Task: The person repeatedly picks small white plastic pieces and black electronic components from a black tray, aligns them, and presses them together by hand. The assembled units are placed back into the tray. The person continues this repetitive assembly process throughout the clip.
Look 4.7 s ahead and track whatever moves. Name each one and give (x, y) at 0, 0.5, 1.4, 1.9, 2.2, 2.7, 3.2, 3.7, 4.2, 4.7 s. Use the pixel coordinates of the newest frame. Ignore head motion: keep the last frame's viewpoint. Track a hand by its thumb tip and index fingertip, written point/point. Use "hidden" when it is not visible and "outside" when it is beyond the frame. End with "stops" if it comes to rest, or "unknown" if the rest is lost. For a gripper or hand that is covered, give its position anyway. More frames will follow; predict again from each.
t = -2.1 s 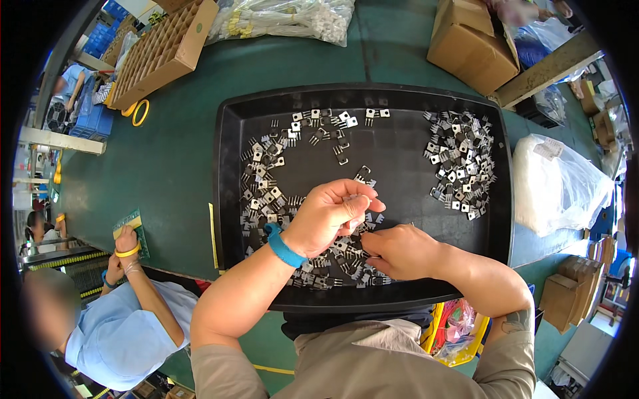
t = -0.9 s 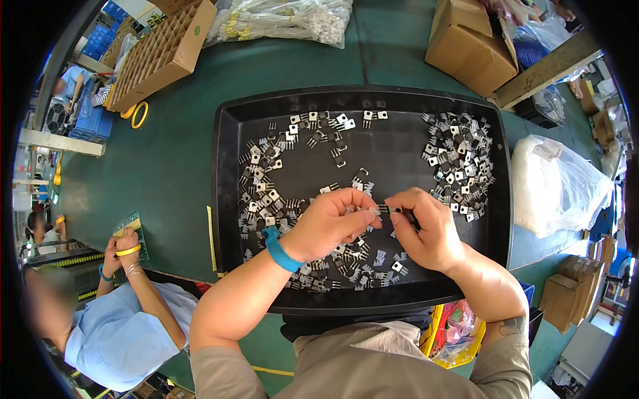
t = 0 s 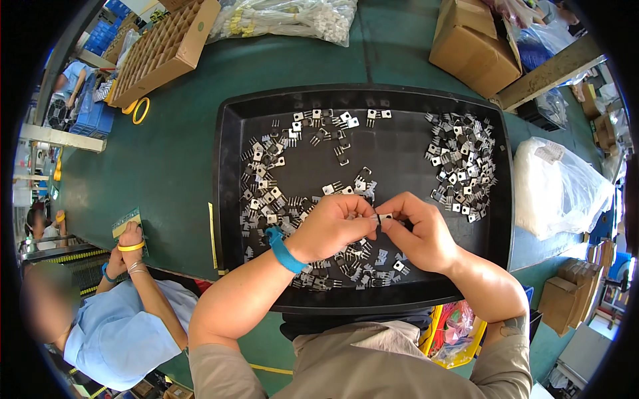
black three-pin component with metal tab: hidden (412, 235) (403, 223) (397, 216) (395, 217) (393, 215) (389, 219) hidden hidden hidden
small white plastic piece: hidden (362, 205) (372, 208) (381, 214) (380, 215) (381, 216) (381, 220) hidden hidden hidden
black three-pin component with metal tab: (400, 266) (400, 266) (400, 266) (400, 266) (400, 266) (400, 266) (400, 266) (398, 244) (395, 219) (395, 219)
small white plastic piece: hidden hidden hidden hidden hidden hidden hidden (369, 209) (374, 212) (377, 221)
left hand: (376, 222)/(374, 225) (364, 206)/(375, 205) (372, 210)/(378, 210) (372, 214)/(377, 216) (372, 215)/(378, 217) (373, 219)/(374, 220) (369, 221)/(374, 223) (371, 212)/(380, 208) (373, 215)/(381, 206) (378, 224)/(382, 221)
right hand: (388, 221)/(384, 212) (403, 220)/(413, 209) (399, 243)/(403, 233) (401, 223)/(399, 211) (397, 225)/(395, 214) (396, 224)/(394, 211) (390, 226)/(391, 217) (403, 273)/(399, 264) (402, 228)/(397, 211) (399, 226)/(396, 214)

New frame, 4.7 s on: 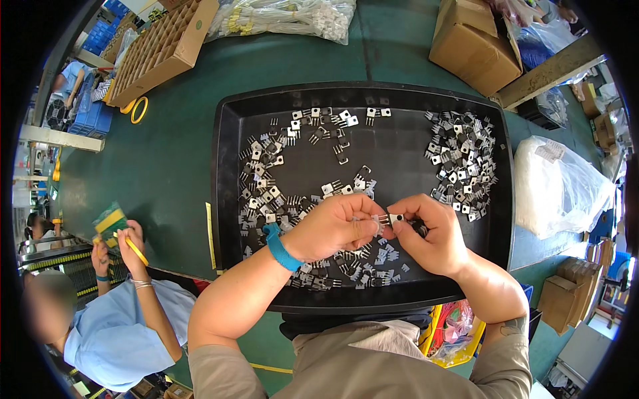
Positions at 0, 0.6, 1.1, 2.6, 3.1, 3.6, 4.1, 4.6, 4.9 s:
black three-pin component with metal tab: hidden hidden hidden hidden (403, 203) (385, 221) (390, 214) (386, 218) hidden
left hand: (377, 223)/(381, 220) (377, 226)/(384, 224) (378, 231)/(384, 228) (374, 222)/(380, 211) (375, 223)/(380, 217) (378, 230)/(379, 224) (374, 220)/(374, 221) (377, 227)/(373, 231) (362, 205)/(365, 206)
right hand: (399, 225)/(395, 213) (399, 226)/(396, 214) (393, 229)/(388, 220) (414, 249)/(419, 236) (406, 209)/(405, 195) (390, 226)/(384, 214) (395, 216)/(392, 207) (396, 195)/(391, 203) (392, 199)/(397, 200)

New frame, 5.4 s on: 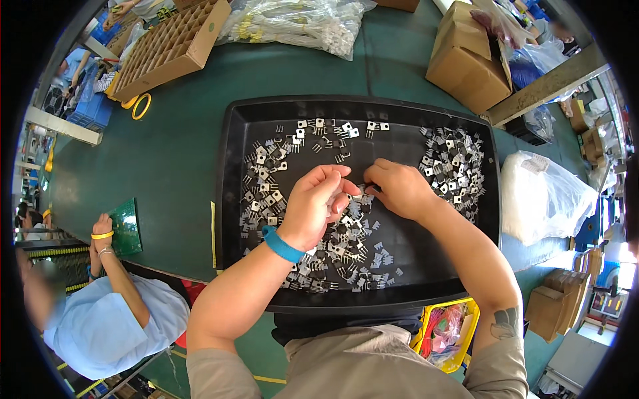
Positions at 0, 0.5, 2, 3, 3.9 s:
black three-pin component with metal tab: hidden (395, 189) (376, 217) (372, 214) (377, 220)
left hand: (338, 177)/(348, 171) (354, 199)/(366, 183) (362, 197)/(370, 213) (363, 200)/(368, 212) (364, 218)/(366, 221)
right hand: (372, 190)/(370, 180) (394, 201)/(398, 194) (378, 222)/(384, 217) (373, 219)/(378, 215) (378, 224)/(382, 215)

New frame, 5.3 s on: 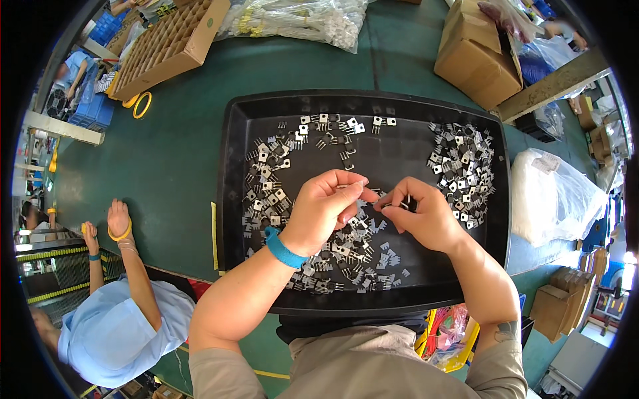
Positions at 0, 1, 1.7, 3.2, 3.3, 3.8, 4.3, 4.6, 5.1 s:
black three-pin component with metal tab: hidden hidden hidden hidden hidden (375, 208) (398, 199) (403, 196) (392, 211)
left hand: (358, 186)/(366, 184) (372, 203)/(380, 209) (370, 211)/(372, 218) (361, 193)/(372, 202) (365, 194)/(377, 207) (364, 191)/(380, 209) (370, 202)/(384, 212) (371, 204)/(378, 206) (366, 196)/(375, 207)
right hand: (388, 212)/(396, 210) (385, 219)/(393, 213) (398, 210)/(396, 196) (388, 206)/(389, 199) (378, 216)/(379, 205) (383, 215)/(374, 196) (399, 200)/(395, 190) (406, 202)/(399, 186) (395, 218)/(396, 204)

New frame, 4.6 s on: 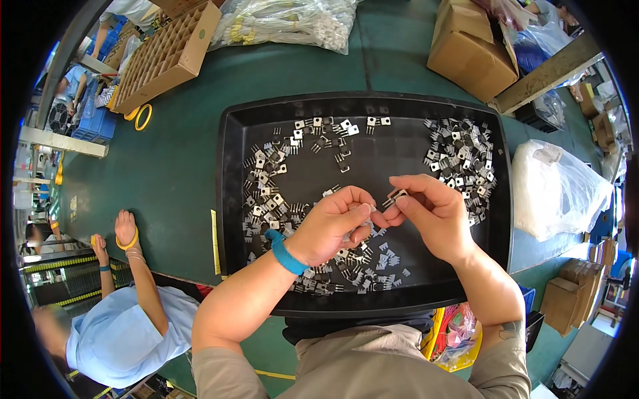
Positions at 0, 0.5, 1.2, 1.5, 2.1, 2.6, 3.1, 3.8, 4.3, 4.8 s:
black three-pin component with metal tab: (396, 197) (386, 212) (387, 211) (386, 212) (386, 217) (392, 204) hidden hidden hidden hidden
small white plastic piece: (371, 208) (367, 211) (370, 211) (373, 211) (376, 219) (384, 206) hidden hidden hidden hidden
small white plastic piece: hidden hidden hidden hidden hidden hidden (355, 195) (368, 200) (370, 208) (374, 211)
left hand: (366, 205)/(372, 208) (360, 198)/(369, 209) (361, 199)/(371, 209) (365, 203)/(373, 212) (369, 219)/(369, 223) (348, 195)/(365, 201) (359, 198)/(367, 189) (360, 198)/(373, 195) (361, 199)/(373, 205) (364, 205)/(374, 211)
right hand: (400, 202)/(392, 186) (390, 219)/(390, 205) (390, 219)/(390, 205) (388, 218)/(389, 204) (388, 224)/(383, 212) (394, 207)/(389, 202) (383, 230)/(389, 220) (389, 218)/(392, 202) stops

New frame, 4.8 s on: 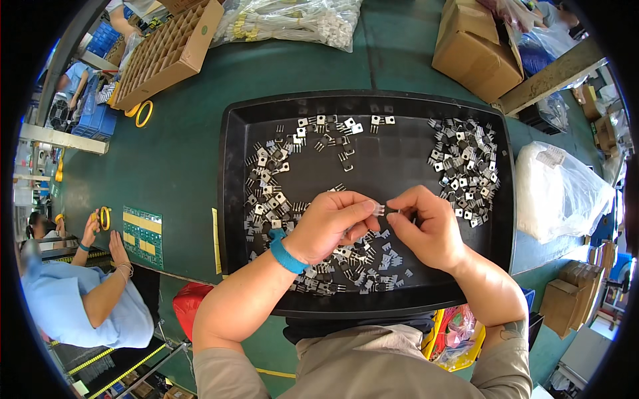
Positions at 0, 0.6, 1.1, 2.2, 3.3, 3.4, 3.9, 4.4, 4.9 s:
small white plastic piece: hidden hidden hidden hidden (370, 201) (371, 203) (379, 214) (377, 217) hidden
left hand: (368, 205)/(378, 211) (367, 219)/(369, 222) (370, 218)/(373, 222) (354, 192)/(365, 188) (366, 200)/(378, 204) (367, 203)/(380, 205) (371, 210)/(381, 212) (374, 221)/(373, 224) (348, 186)/(359, 176)
right hand: (392, 219)/(395, 206) (391, 225)/(389, 213) (389, 203)/(383, 204) (370, 247)/(366, 236) (397, 210)/(400, 198) (397, 215)/(400, 202) (394, 220)/(392, 209) (387, 217)/(386, 208) (375, 233)/(371, 222)

